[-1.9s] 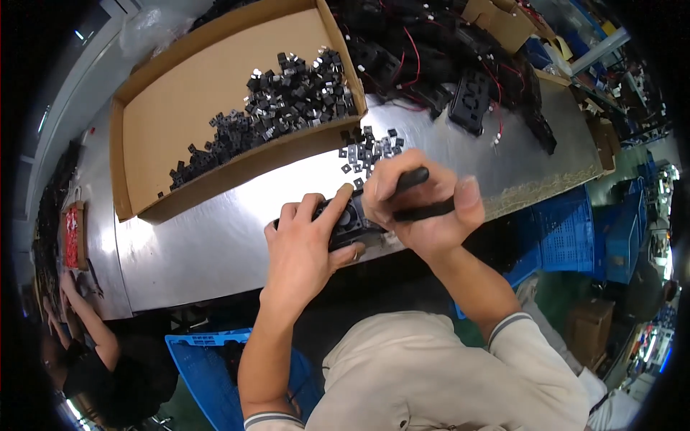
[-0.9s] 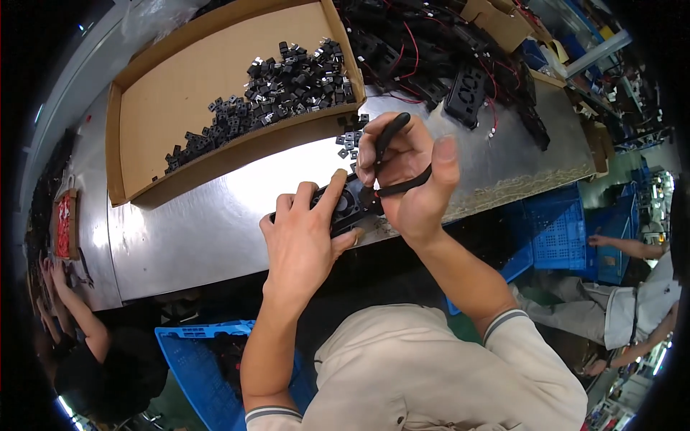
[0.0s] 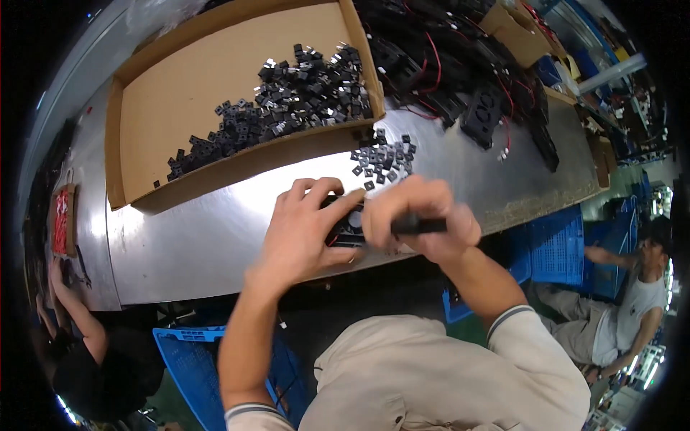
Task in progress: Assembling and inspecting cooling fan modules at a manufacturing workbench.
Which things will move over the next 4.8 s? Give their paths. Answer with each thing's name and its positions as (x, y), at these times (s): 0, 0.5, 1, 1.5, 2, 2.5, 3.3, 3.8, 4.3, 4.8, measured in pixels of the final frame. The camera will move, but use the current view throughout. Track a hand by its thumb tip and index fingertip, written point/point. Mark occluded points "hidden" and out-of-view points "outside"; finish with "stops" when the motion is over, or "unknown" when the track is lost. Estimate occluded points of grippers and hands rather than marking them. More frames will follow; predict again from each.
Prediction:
black dual-fan module: (345, 224) (338, 216) (351, 232) (349, 239) (349, 234) (351, 227) (349, 224) (347, 225) (345, 223) (346, 202)
black-handled cutting pliers: (410, 224) (427, 198) (483, 166) (437, 203) (477, 203) (440, 212) (437, 230) (435, 238) (432, 235) (404, 240)
left hand: (347, 248)/(358, 194) (354, 248)/(368, 191) (358, 260)/(346, 205) (363, 264)/(343, 214) (356, 260)/(350, 204) (358, 253)/(352, 195) (357, 254)/(349, 194) (356, 254)/(349, 196) (353, 253)/(347, 195) (362, 241)/(366, 183)
right hand: (464, 202)/(381, 231) (504, 184)/(383, 206) (475, 152)/(479, 134) (418, 248)/(425, 192) (462, 229)/(462, 180) (506, 190)/(420, 186) (489, 236)/(403, 217) (469, 248)/(393, 235) (460, 232)/(398, 239) (395, 286)/(376, 255)

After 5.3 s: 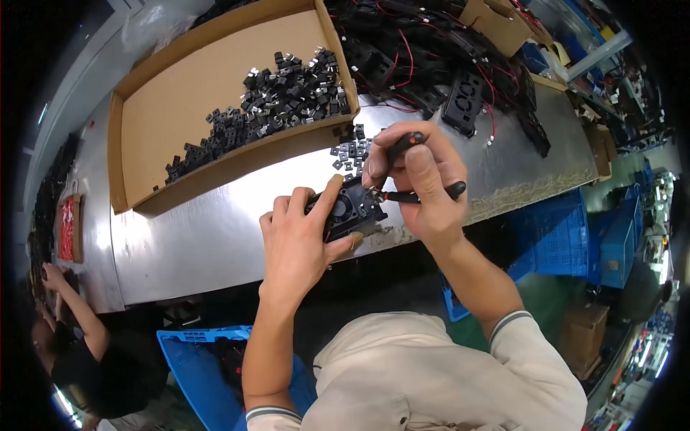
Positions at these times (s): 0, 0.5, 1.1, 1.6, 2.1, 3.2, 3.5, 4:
black dual-fan module: (340, 210) (341, 210) (337, 209) (335, 209) (337, 207) (288, 229) (155, 254) (116, 243)
black-handled cutting pliers: (401, 178) (391, 195) (418, 209) (393, 204) (397, 204) (471, 160) (454, 189) (452, 172)
left hand: (347, 237)/(336, 181) (347, 238)/(338, 182) (346, 235)/(335, 180) (348, 238)/(336, 181) (347, 235)/(334, 178) (316, 250)/(290, 197) (169, 272)/(150, 234) (141, 198)/(119, 174)
right hand: (419, 152)/(378, 140) (390, 161)/(364, 164) (454, 217)/(404, 182) (400, 200)/(371, 177) (413, 182)/(387, 178) (530, 149)/(446, 107) (445, 203)/(450, 165) (429, 213)/(429, 163)

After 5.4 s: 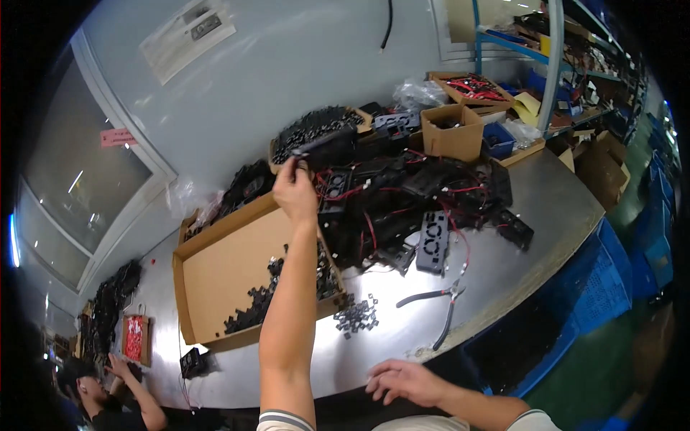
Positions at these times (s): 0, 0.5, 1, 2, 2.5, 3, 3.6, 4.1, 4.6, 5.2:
black dual-fan module: (194, 363) (194, 363) (194, 363) (194, 363) (194, 363) (194, 363) (204, 353) (185, 392) (218, 396) (216, 399)
black dual-fan module: (326, 148) (320, 344) (313, 360) (324, 374) (329, 373) (332, 364) (318, 344) stops
left hand: (299, 167)/(299, 161) (304, 366)/(299, 352) (293, 381)/(298, 363) (319, 394)/(308, 361) (332, 387)/(320, 360) (330, 382)/(318, 357) (203, 373)/(189, 341) (209, 402)/(172, 379) (240, 405)/(206, 384) (240, 411)/(206, 389)
right hand: (380, 380)/(367, 374) (351, 339)/(347, 316) (335, 364)/(333, 341) (341, 373)/(327, 346) (340, 366)/(332, 347) (344, 356)/(347, 333) (331, 339)/(333, 318) (335, 335)/(337, 314) (332, 342)/(333, 319) (335, 341)/(335, 319)

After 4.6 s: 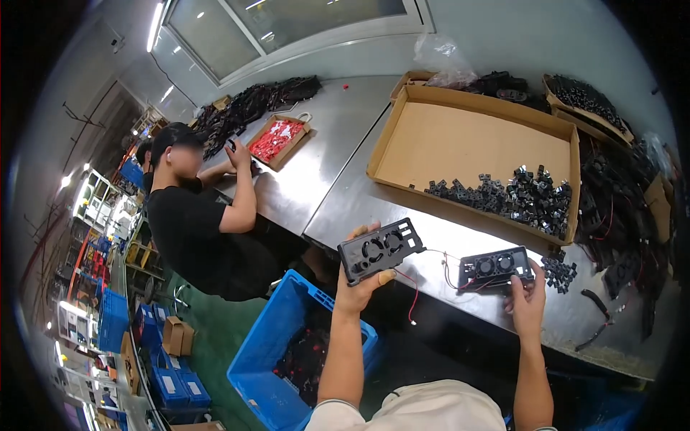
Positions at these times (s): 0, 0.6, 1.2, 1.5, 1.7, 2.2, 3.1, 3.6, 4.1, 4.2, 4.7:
black dual-fan module: (379, 250) (374, 253) (364, 246) (328, 207) (329, 194) stops
black dual-fan module: (495, 268) (497, 271) (498, 270) (497, 273) (487, 269) (514, 212) (457, 223) (477, 256) (492, 269) (500, 275) (492, 299)
small black socket component: hidden hidden hidden hidden hidden hidden hidden hidden (517, 221) (512, 255) (529, 293)
left hand: (393, 276)/(365, 228) (386, 281)/(360, 233) (376, 271)/(350, 228) (331, 223)/(326, 186) (323, 207)/(321, 172) (520, 244)/(514, 181) (455, 216)/(465, 201) (486, 258)/(472, 235) (507, 285)/(487, 243) (512, 293)/(495, 247) (508, 310)/(490, 249)
right hand: (514, 279)/(526, 260) (516, 280)/(528, 261) (518, 281)/(530, 262) (514, 283)/(527, 264) (509, 278)/(518, 262) (477, 296)/(489, 269) (482, 283)/(476, 273) (509, 167)/(516, 163) (516, 232)/(515, 211) (515, 265)/(514, 245) (533, 301)/(532, 285)

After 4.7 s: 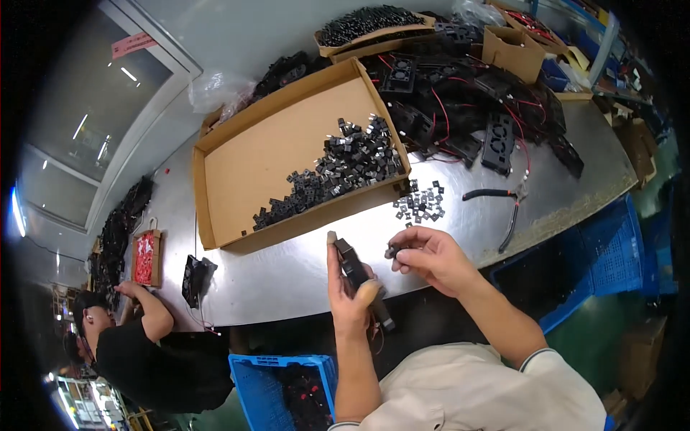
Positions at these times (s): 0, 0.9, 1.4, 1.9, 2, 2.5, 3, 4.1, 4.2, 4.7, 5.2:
black dual-fan module: (361, 282) (384, 263) (389, 254) (393, 246) (405, 243) (406, 238) (388, 263) stops
small black socket component: (391, 252) (409, 263) hidden hidden hidden hidden hidden hidden hidden hidden hidden
left hand: (380, 283)/(331, 240) (395, 288)/(388, 259) (398, 287)/(399, 256) (407, 267)/(407, 241) (418, 259)/(421, 234) (420, 258)/(425, 232) (401, 287)/(396, 249) (400, 289)/(392, 244) stops
right hand: (401, 256)/(391, 243) (415, 267)/(406, 254) (347, 280)/(333, 264) (262, 409)/(273, 399) outside/(280, 422) outside/(290, 430) (415, 255)/(411, 248) (420, 257)/(419, 251) (418, 263)/(417, 258) (415, 268)/(416, 260) (410, 231)/(409, 224)

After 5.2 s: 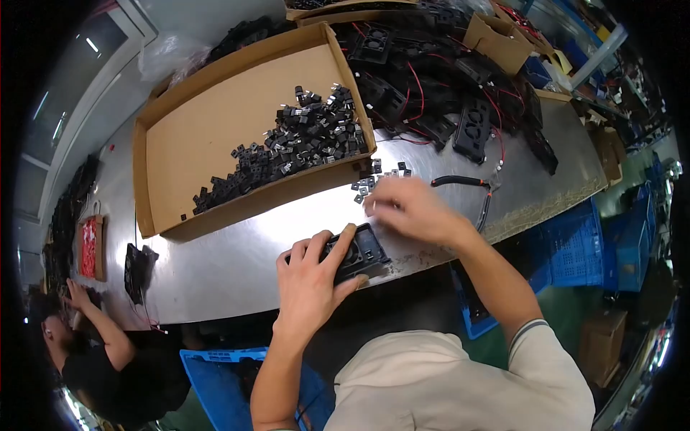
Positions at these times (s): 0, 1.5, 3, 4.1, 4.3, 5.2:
black-handled cutting pliers: (477, 194) (477, 194) (477, 194) (446, 197) (429, 219) (399, 247)
right hand: (371, 216)/(371, 208) (376, 248)/(375, 242) (381, 266)/(378, 252) (536, 166)/(460, 160) (523, 185)/(422, 197) (406, 229)/(375, 259)

